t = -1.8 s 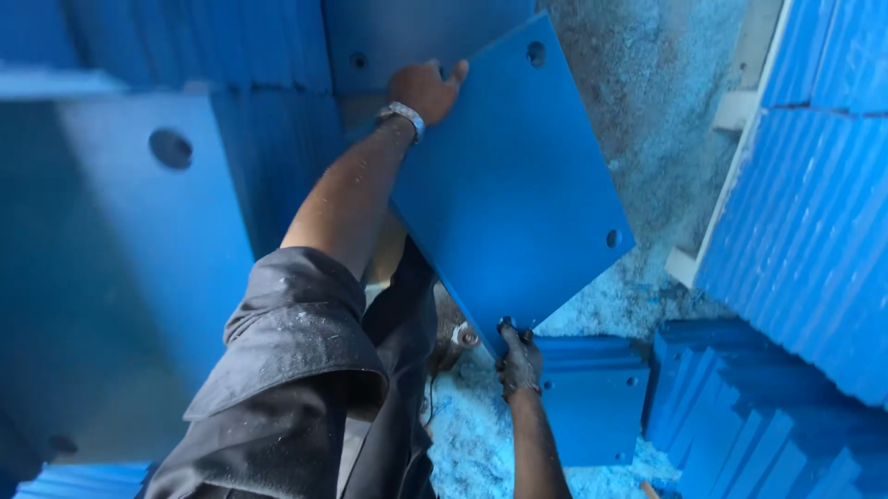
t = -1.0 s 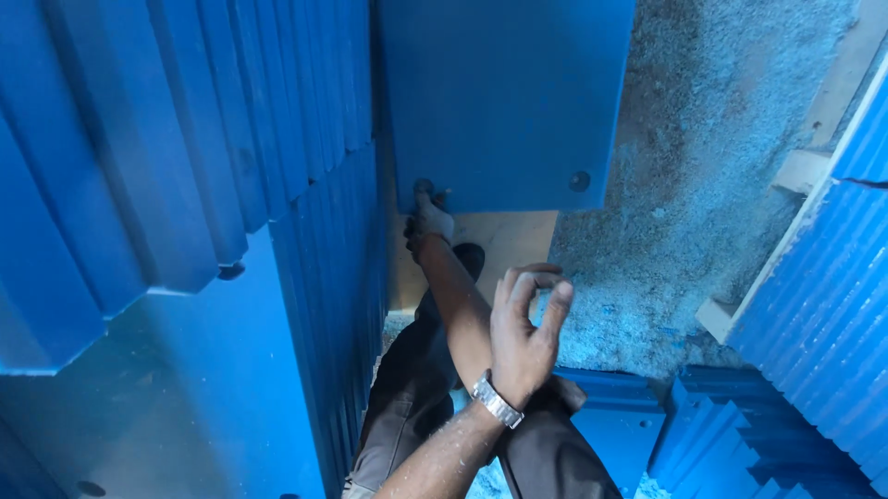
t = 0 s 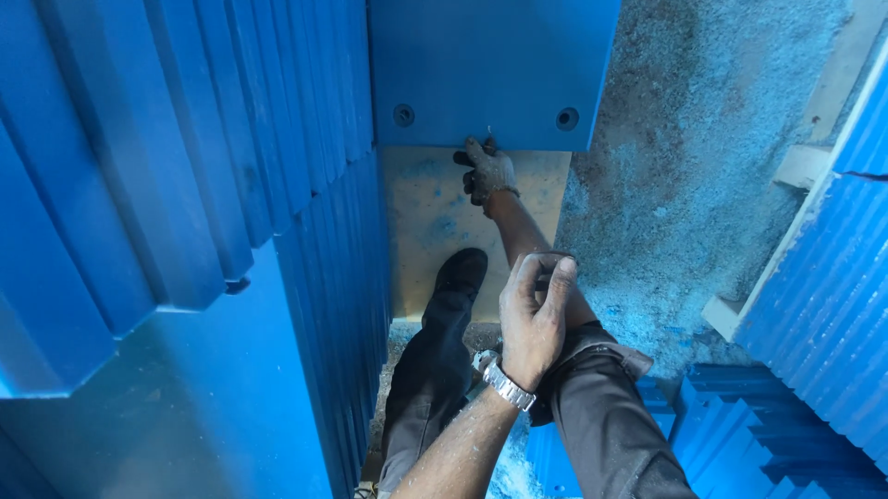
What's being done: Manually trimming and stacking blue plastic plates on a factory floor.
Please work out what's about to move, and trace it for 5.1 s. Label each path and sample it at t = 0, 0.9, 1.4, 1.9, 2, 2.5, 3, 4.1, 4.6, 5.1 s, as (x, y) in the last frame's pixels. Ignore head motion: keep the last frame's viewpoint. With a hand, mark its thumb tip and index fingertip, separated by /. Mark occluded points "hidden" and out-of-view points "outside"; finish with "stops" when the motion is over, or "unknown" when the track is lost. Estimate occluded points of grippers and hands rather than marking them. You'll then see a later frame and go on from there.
blue plastic plate with corner holes: (490, 58) (455, 245) (455, 245) (455, 245) (455, 245) (455, 245) (455, 245) (455, 245) hidden hidden
small hand deburring tool: hidden hidden (442, 482) outside outside outside outside outside outside outside
right hand: (473, 135)/(469, 150) (508, 421)/(510, 421) outside outside outside outside outside outside outside outside

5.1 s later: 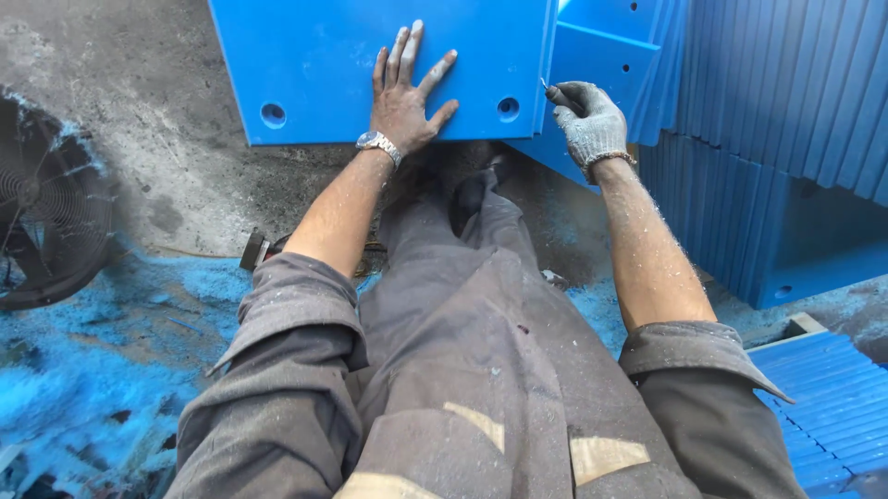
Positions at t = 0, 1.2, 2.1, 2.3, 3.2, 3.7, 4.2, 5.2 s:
small hand deburring tool: (555, 94) hidden hidden hidden (508, 100) (528, 109) (521, 96) (379, 188)
blue plastic plate with corner holes: (382, 55) (382, 55) (382, 55) (382, 55) (382, 55) (382, 55) (382, 55) (411, 44)
left hand: (459, 110)/(455, 52) (455, 66)/(443, 17) (451, 60)/(440, 11) (452, 57)/(439, 8) (451, 60)/(436, 16) (452, 62)/(437, 22) (450, 59)/(435, 22) (268, 60)/(256, 34)
right hand: (557, 111)/(560, 89) outside outside outside (507, 98)/(524, 92) (520, 110)/(538, 118) (514, 91)/(529, 92) (376, 201)/(377, 179)

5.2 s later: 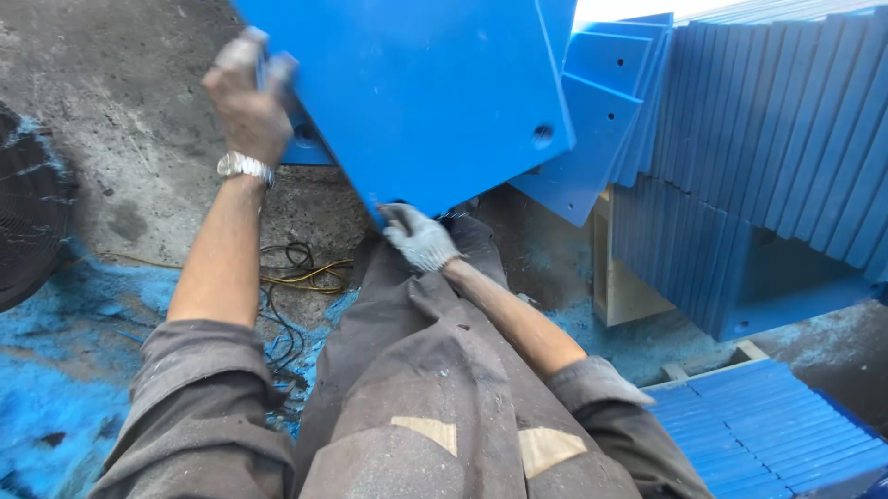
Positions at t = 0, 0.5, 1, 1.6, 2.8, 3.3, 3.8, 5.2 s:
small hand deburring tool: (390, 216) (486, 188) (522, 177) (565, 165) hidden (554, 121) outside outside
blue plastic plate with corner holes: (423, 76) (406, 69) (406, 74) (409, 104) (405, 92) stops
left hand: (287, 84)/(278, 59) (353, 21)/outside outside (439, 211)/(483, 161) (423, 198)/(461, 138) (449, 105)/(449, 59) outside outside
right hand: (388, 230)/(388, 207) (484, 198)/(488, 177) (362, 244)/(359, 217) (566, 171)/(573, 169) (529, 150)/(544, 160) (553, 121)/(563, 130) outside (591, 5)/(594, 15)

